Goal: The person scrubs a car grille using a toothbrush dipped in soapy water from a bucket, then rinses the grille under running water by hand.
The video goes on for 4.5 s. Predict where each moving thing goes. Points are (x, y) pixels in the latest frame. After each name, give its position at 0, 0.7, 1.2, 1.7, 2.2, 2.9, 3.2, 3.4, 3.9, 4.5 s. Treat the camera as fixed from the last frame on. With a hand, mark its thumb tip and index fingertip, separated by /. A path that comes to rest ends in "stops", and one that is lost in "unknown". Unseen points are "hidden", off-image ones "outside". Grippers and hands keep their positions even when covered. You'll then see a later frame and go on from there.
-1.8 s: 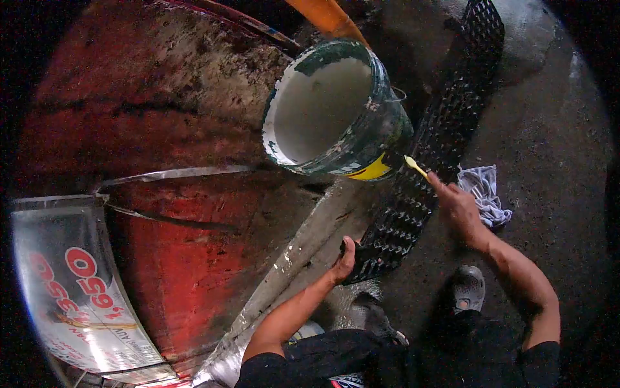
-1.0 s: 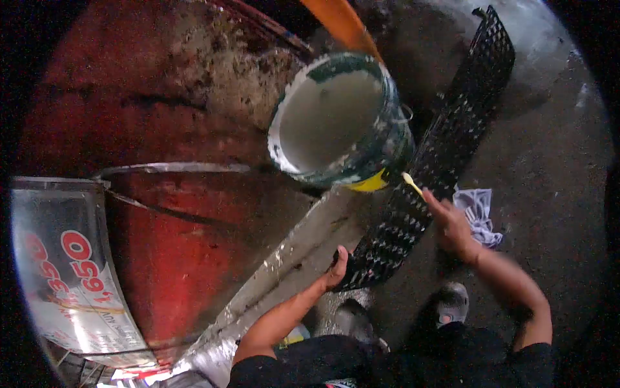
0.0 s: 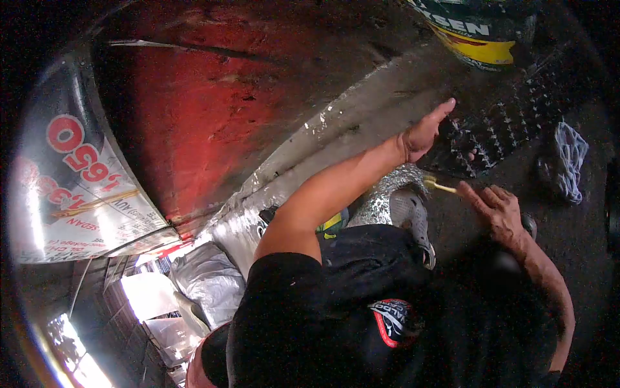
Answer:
black honeycomb car grille: (552, 92) (552, 93) (549, 89) (551, 94) (553, 89) (551, 80) (552, 98) (555, 105) (548, 111) (552, 114)
yellow toothbrush: (447, 188) (440, 172) (475, 153) (487, 156) (501, 152) (480, 94) (456, 177) (523, 118) (504, 130) (480, 163)
left hand: (452, 100)/(479, 134) (453, 101)/(481, 131) (446, 96)/(476, 128) (434, 92)/(471, 132) (455, 163)/(462, 157) (447, 173)/(460, 162) (433, 94)/(478, 134) (449, 105)/(475, 139) (444, 91)/(477, 133) (450, 100)/(480, 139)
right hand: (483, 208)/(462, 183) (481, 187)/(462, 164) (504, 174)/(495, 153) (506, 182)/(500, 161) (526, 169)/(517, 156) (514, 119)/(493, 95) (494, 189)/(471, 175) (545, 150)/(534, 120) (519, 178)/(513, 140) (507, 192)/(495, 168)

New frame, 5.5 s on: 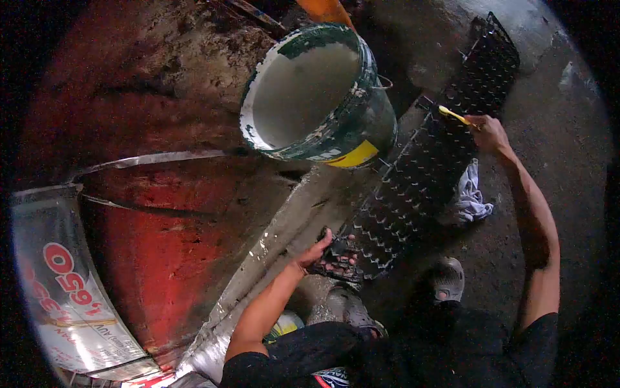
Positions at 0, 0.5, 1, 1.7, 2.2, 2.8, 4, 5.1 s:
black honeycomb car grille: (436, 155) (407, 180) (403, 184) (420, 177) (439, 162) (424, 164) (375, 208) (453, 142)
yellow toothbrush: (458, 117) (375, 256) (415, 276) (394, 273) (435, 251) (487, 156) (338, 127) (512, 134)
left hand: (327, 229)/(353, 237) (328, 215)/(354, 230) (331, 202)/(359, 221) (329, 206)/(356, 223) (326, 216)/(354, 230) (319, 219)/(345, 234) (360, 151)/(382, 145) (427, 202)/(420, 179)
right hand: (473, 130)/(467, 114) (405, 262)/(385, 246) (435, 288)/(422, 272) (423, 276)/(404, 266) (456, 265)/(446, 250) (492, 186)/(497, 165) (339, 157)/(361, 166) (515, 153)/(515, 142)

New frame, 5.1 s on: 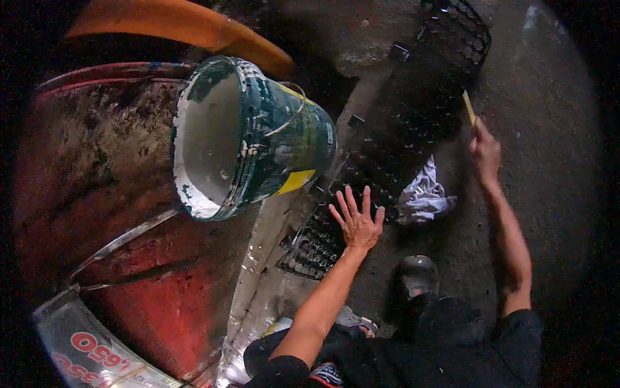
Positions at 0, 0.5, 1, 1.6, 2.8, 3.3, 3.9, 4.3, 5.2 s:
black honeycomb car grille: (399, 136) (389, 141) (386, 152) (400, 124) (352, 202) (350, 198) (345, 202) stops
yellow toothbrush: (471, 112) (423, 205) (445, 209) (443, 195) (456, 155) (431, 133) (393, 126) (405, 116) (402, 105)
left hand: (380, 208)/(366, 187) (380, 205)/(361, 190) (379, 224)/(360, 198) (373, 155)/(348, 143) (407, 186)/(388, 156) (405, 183)/(385, 152) (399, 181)/(362, 158) (400, 179)/(364, 156) (397, 180)/(358, 159)
right hand: (476, 135)/(475, 120) (440, 213)/(436, 196) (459, 224)/(456, 211) (454, 208)/(456, 213) (467, 194)/(465, 161) (451, 161)/(440, 134) (419, 149)/(403, 130) (429, 137)/(415, 119) (425, 108)/(414, 99)

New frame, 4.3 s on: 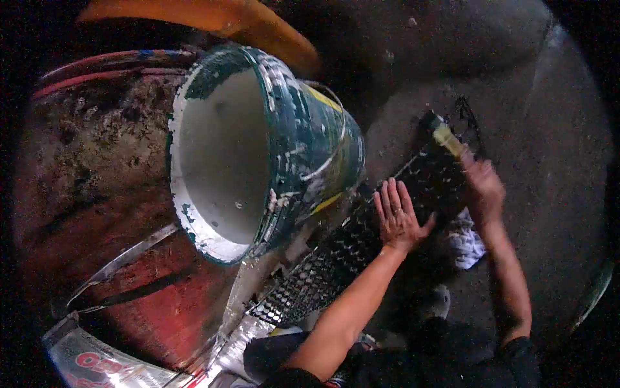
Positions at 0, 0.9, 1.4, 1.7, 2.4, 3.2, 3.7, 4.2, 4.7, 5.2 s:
black honeycomb car grille: (370, 231) (368, 232) (379, 227) (373, 245) (366, 238) (381, 233) (385, 230) (378, 249) (364, 251) (353, 262)
yellow toothbrush: (452, 145) (450, 129) (468, 214) (458, 221) (460, 215) (450, 246) (437, 248) (443, 247) (401, 272) (374, 289)
left hand: (434, 211)/(399, 182) (431, 213)/(392, 184) (434, 211)/(404, 182) (406, 252)/(390, 225) (359, 295)/(345, 265) (398, 281)/(375, 250) (401, 272)/(380, 244) (396, 293)/(370, 271) (354, 318)/(342, 292) (341, 326)/(331, 294)
right hand: (473, 173)/(464, 152) (475, 141)/(464, 126) (473, 258)/(477, 229) (472, 263)/(471, 242) (466, 257)/(466, 239) (469, 278)/(461, 265) (452, 279)/(441, 264) (454, 284)/(448, 269) (429, 296)/(407, 290) (407, 309)/(389, 302)

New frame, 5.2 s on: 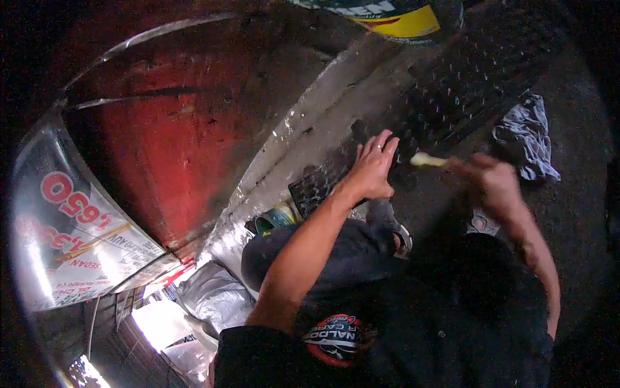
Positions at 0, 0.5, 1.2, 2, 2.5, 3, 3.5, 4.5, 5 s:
black honeycomb car grille: (431, 105) (422, 104) (390, 96) (64, 201) (113, 105) (131, 80) (135, 94) (93, 115) hidden
yellow toothbrush: (435, 161) (517, 96) hidden hidden (570, 147) stops
left hand: (387, 188)/(392, 137) (378, 192)/(388, 135) (355, 172)/(350, 118) (164, 272)/(119, 246) (89, 217)/(65, 163) (51, 116)/(62, 80) (63, 108)/(65, 105) (160, 252)/(148, 237) unknown
right hand: (478, 185)/(461, 166) (524, 141)/(514, 120) (566, 122)/(577, 117) unknown

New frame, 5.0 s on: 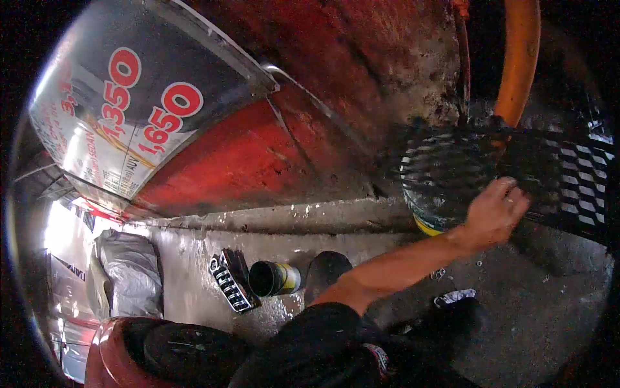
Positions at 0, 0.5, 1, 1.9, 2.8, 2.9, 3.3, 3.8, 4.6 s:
black honeycomb car grille: (533, 179) (556, 171) (557, 145) (575, 182) (434, 196) (436, 199) (452, 206) (453, 155) (462, 144)
left hand: (513, 218)/(523, 198) (453, 156)/(449, 153) (489, 167)/(481, 161) (528, 120)/(514, 107) (401, 166)/(391, 154) (426, 158)/(422, 154) (454, 159)/(447, 167) outside outside
right hand: (574, 249)/(573, 241) (581, 237)/(583, 228) (595, 199)/(599, 186) (579, 282)/(598, 258) (494, 222)/(489, 222) (494, 227)/(487, 227) (497, 237)/(498, 233) (480, 154)/(490, 158) (473, 133)/(482, 137)

